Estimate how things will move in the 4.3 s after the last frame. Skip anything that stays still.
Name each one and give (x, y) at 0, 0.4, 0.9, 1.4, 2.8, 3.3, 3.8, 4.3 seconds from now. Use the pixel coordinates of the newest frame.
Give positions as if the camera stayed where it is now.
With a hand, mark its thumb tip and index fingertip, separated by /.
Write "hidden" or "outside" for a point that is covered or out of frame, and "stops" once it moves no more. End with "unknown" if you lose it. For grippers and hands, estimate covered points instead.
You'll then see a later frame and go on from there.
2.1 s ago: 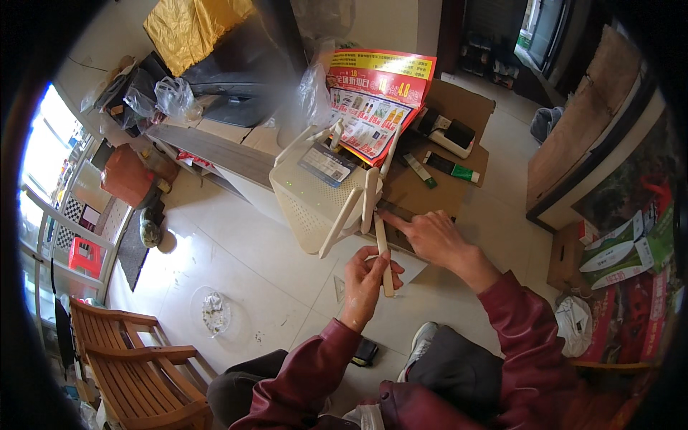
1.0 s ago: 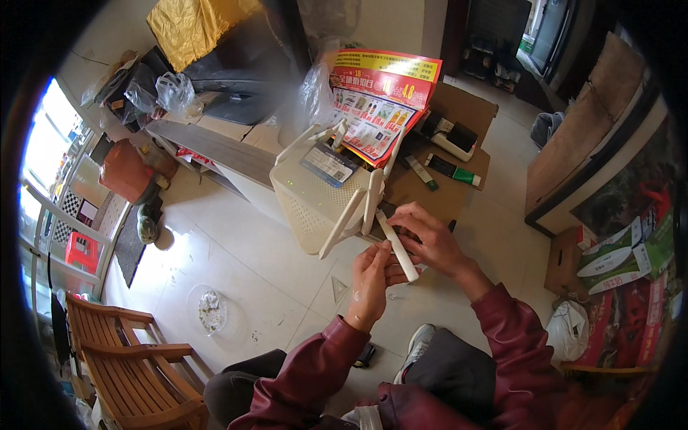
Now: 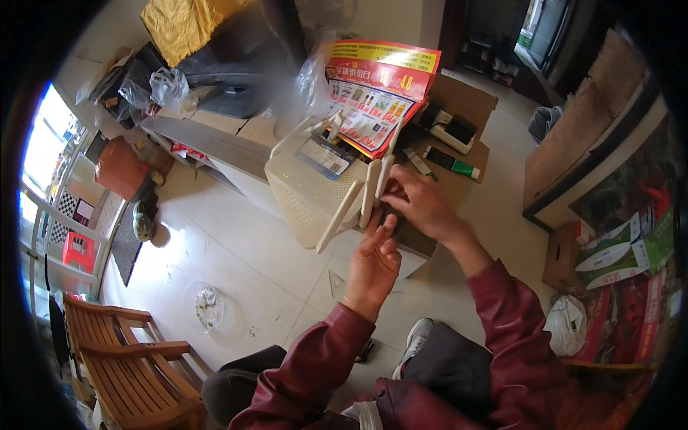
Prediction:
white router antenna: (384, 180) (391, 177) (389, 171) (385, 176) (372, 180) (367, 185) (400, 170) (388, 176)
left hand: (378, 227)/(382, 206) (373, 228)/(379, 205) (370, 252)/(379, 239) (280, 167)/(281, 156) (316, 222)/(282, 196) (321, 223)/(300, 186) (331, 190)/(334, 176) (327, 187)/(331, 174)
right hand: (386, 196)/(387, 184) (382, 203)/(388, 192) (382, 204)/(388, 197) stops

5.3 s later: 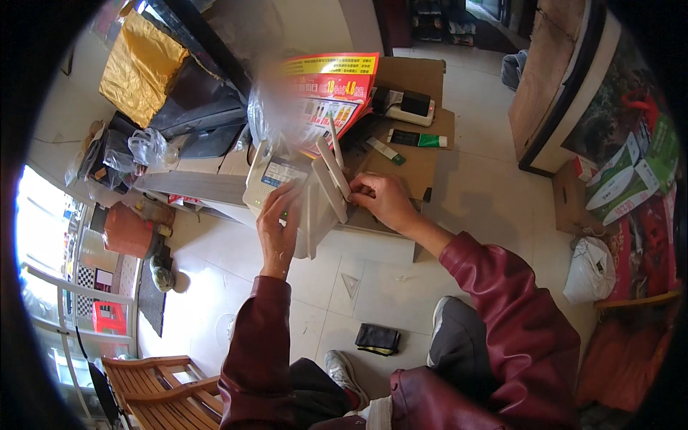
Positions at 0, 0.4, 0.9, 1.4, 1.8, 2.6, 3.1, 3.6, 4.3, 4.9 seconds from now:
green and black tube with white cap: (417, 139) (417, 139) (417, 139) (417, 139) (417, 139) (419, 137) (382, 202) (362, 194) (362, 219) (363, 217)
left hand: (296, 202)/(298, 188) (296, 201)/(298, 188) (286, 204)/(285, 187) (348, 242)/(352, 219) (343, 232)/(343, 215) (349, 230)/(346, 214) (348, 231)/(347, 215) (349, 231)/(345, 221) (348, 231)/(345, 215) (349, 232)/(346, 215)
right hand: (352, 198)/(354, 191) (352, 199)/(354, 191) (350, 199)/(355, 192) (352, 198)/(356, 191) (351, 198)/(354, 191) (444, 146)/(444, 133) (405, 190)/(395, 179) (382, 182)/(373, 172) (366, 192)/(365, 187) (373, 200)/(359, 186)

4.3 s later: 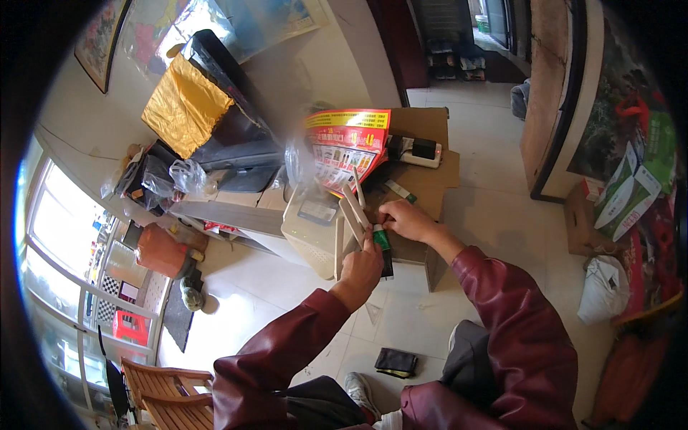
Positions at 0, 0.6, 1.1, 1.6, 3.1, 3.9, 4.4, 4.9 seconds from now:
green and black tube with white cap: (383, 248) (383, 247) (383, 247) (383, 248) (388, 236) (387, 237) (386, 236) (386, 218)
right hand: (385, 226)/(384, 222) (391, 232)/(379, 221) (393, 233)/(377, 223) (386, 234)/(386, 221) (393, 244)/(394, 232) (389, 246)/(390, 231) (389, 247)/(389, 230) (383, 220)/(388, 206)

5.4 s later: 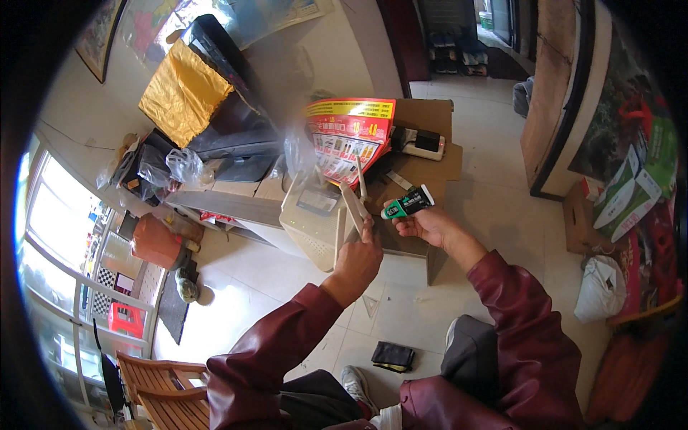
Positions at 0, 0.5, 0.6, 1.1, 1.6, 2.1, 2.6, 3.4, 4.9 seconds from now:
green and black tube with white cap: (407, 204) (385, 216) (380, 217) (375, 214) (374, 216) (371, 218) (374, 219) (367, 228) (367, 228)
left hand: (369, 250)/(366, 243) (368, 250)/(367, 233) (369, 250)/(368, 233) (368, 247)/(369, 231) (347, 249)/(359, 233) (274, 362)/(281, 357) (268, 378)/(274, 373) (266, 375)/(270, 372) outside
right hand: (399, 206)/(389, 205) (384, 235)/(391, 224) (384, 235)/(390, 223) (377, 232)/(386, 221) (373, 233)/(380, 218) (373, 234)/(380, 213) (378, 233)/(388, 224) (392, 224)/(399, 219) (375, 313)/(384, 298)

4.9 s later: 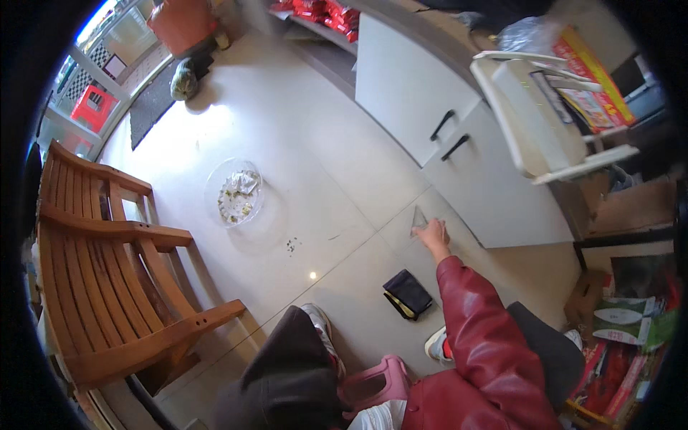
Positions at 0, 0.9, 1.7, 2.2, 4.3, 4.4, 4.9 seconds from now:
clear plastic set square: (418, 221) (591, 238) hidden hidden hidden hidden hidden
folded dark cloth with yellow edge: (407, 295) (407, 295) (405, 286) (477, 269) (397, 271) (397, 271) (403, 263)
left hand: (286, 374)/(288, 371) (296, 326)/(298, 323) (366, 298)/(372, 296) (355, 285)/(360, 285) (348, 291)/(350, 291) (353, 290)/(359, 286) (383, 268)/(395, 260)
right hand: (415, 233)/(433, 224) (601, 229)/(598, 226) (406, 301)/(415, 281) (479, 264)/(486, 260) (446, 247)/(448, 244) (405, 274)/(415, 263) (393, 283)/(400, 268)

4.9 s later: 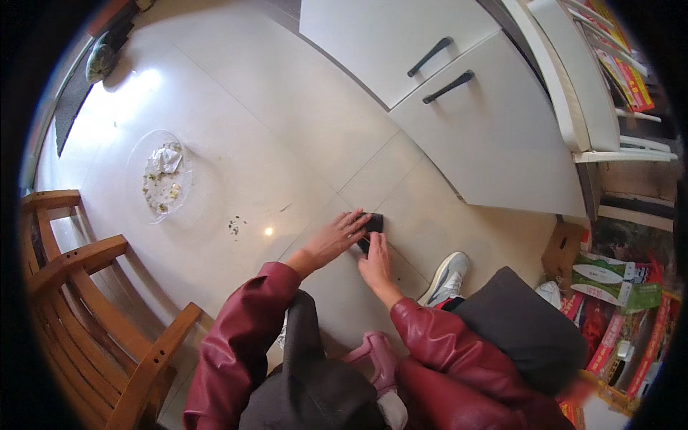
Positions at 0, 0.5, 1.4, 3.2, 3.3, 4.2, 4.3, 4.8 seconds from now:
folded dark cloth with yellow edge: (371, 230) (359, 235) (359, 156) (255, 191) (255, 191) (254, 190) (254, 187) (260, 182)
left hand: (348, 240)/(362, 229) (336, 227)/(346, 215) (273, 244)/(276, 230) (222, 168)/(229, 175) (222, 165)/(229, 172) (228, 161)/(233, 168) (231, 162)/(235, 170) (235, 164)/(240, 171)
right hand: (361, 254)/(368, 235) (361, 230)/(365, 218) (370, 168)/(362, 145) (284, 192)/(257, 184) (285, 193)/(257, 184) (284, 194)/(257, 184) (282, 189)/(258, 180) (284, 182)/(260, 174)

